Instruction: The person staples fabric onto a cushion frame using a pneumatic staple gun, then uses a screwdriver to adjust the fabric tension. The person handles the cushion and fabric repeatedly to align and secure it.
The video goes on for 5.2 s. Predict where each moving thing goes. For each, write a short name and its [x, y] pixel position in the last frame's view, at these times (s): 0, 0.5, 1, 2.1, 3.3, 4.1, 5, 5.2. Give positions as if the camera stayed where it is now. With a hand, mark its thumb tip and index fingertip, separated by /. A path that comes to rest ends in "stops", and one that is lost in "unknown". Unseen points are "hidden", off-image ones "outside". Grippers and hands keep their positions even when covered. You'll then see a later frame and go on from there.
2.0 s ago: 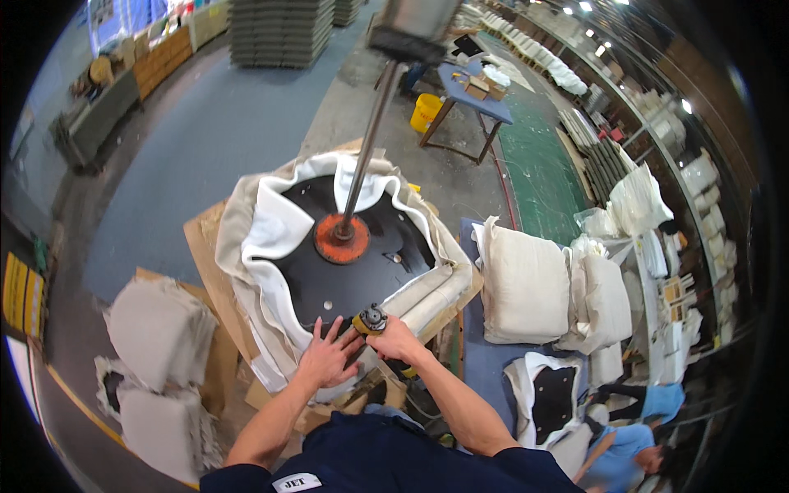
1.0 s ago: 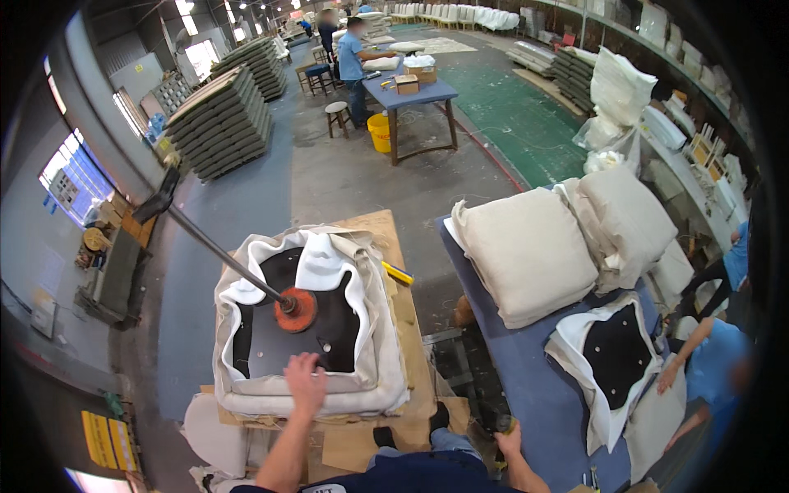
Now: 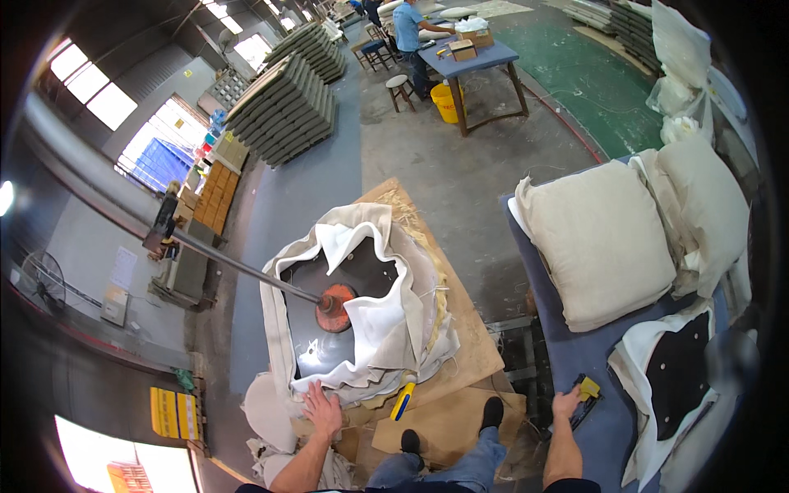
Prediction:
beige fabric cushion with black base: [349, 308] [348, 309] [336, 310] [331, 319] [329, 329] [325, 323] [313, 331] [321, 328]
left hand: [335, 398]/[316, 382] [307, 373]/[298, 354] [312, 371]/[307, 358] [314, 396]/[325, 394] [303, 395]/[311, 405] [306, 400]/[319, 409] [281, 406]/[289, 421] [282, 408]/[285, 425]
right hand: [561, 396]/[582, 384] [428, 392]/[445, 379] [379, 403]/[380, 407] [344, 416]/[344, 421] [316, 401]/[324, 398] [307, 410]/[308, 413] [326, 405]/[321, 418] [352, 388]/[350, 396]

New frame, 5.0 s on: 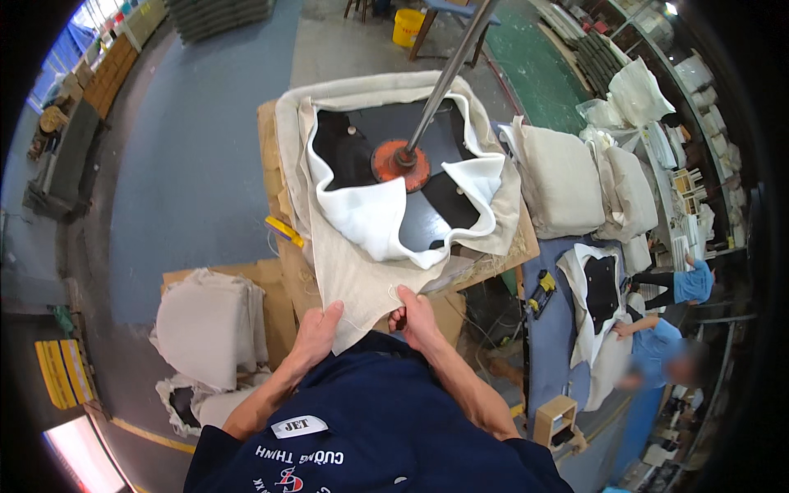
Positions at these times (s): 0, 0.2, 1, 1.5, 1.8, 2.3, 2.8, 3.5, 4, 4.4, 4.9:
left hand: [337, 303]/[339, 328] [340, 306]/[334, 335] [295, 292]/[311, 292] [484, 272]/[485, 279] [485, 261]/[485, 265] [484, 277]/[485, 298] [473, 270]/[474, 280] [454, 270]/[455, 284] [476, 284]/[470, 299] [425, 266]/[422, 251] [438, 266]/[428, 267]
right hand: [400, 287]/[394, 307] [421, 261]/[413, 273] [535, 225]/[533, 225] [499, 228]/[487, 243] [500, 234]/[505, 251] [507, 249]/[512, 272] [510, 249]/[510, 265] [510, 259]/[496, 267] [523, 252]/[513, 259] [460, 276]/[451, 250] [462, 257]/[455, 254]

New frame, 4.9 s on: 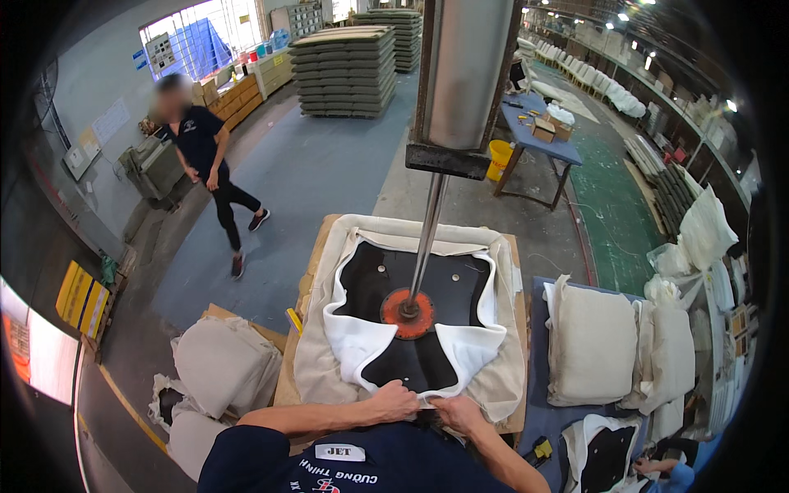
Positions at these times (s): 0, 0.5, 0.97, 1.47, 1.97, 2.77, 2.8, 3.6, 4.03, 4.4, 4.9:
left hand: [412, 410]/[403, 407] [409, 415]/[399, 412] [410, 415]/[399, 414] [389, 431]/[385, 423] [390, 408]/[390, 400] [398, 414]/[388, 411] [397, 414]/[387, 411] [346, 451]/[340, 439] [359, 402]/[367, 413] [365, 408]/[371, 409] [365, 416]/[369, 407]
right hand: [437, 410]/[432, 406] [432, 427]/[434, 417] [455, 417]/[447, 401] [449, 419]/[442, 407] [410, 414]/[407, 401] [438, 406]/[428, 401] [440, 406]/[429, 401] [411, 432]/[400, 443] [396, 411]/[388, 415] [399, 415]/[394, 417] [389, 416]/[383, 419]

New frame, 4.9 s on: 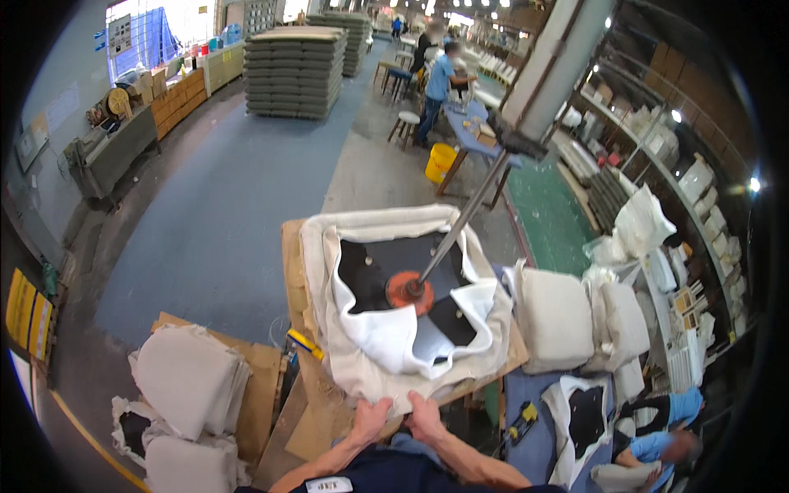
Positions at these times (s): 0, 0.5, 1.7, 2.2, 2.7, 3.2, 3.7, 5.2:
beige fabric cushion with black base: [407, 306] [406, 304] [410, 310] [408, 313] [416, 310] [416, 313] [423, 308] [413, 305]
left hand: [389, 401]/[388, 392] [368, 394]/[364, 387] [374, 405]/[369, 395] [346, 404]/[348, 409] [304, 402]/[312, 402] [386, 397]/[401, 411] [384, 394]/[392, 417] [326, 380]/[335, 378]
right hand: [410, 396]/[403, 402] [421, 397]/[420, 408] [408, 401]/[399, 402] [430, 386]/[418, 401] [440, 394]/[425, 410] [459, 380]/[446, 391] [459, 387]/[453, 397] [500, 364]/[492, 367]

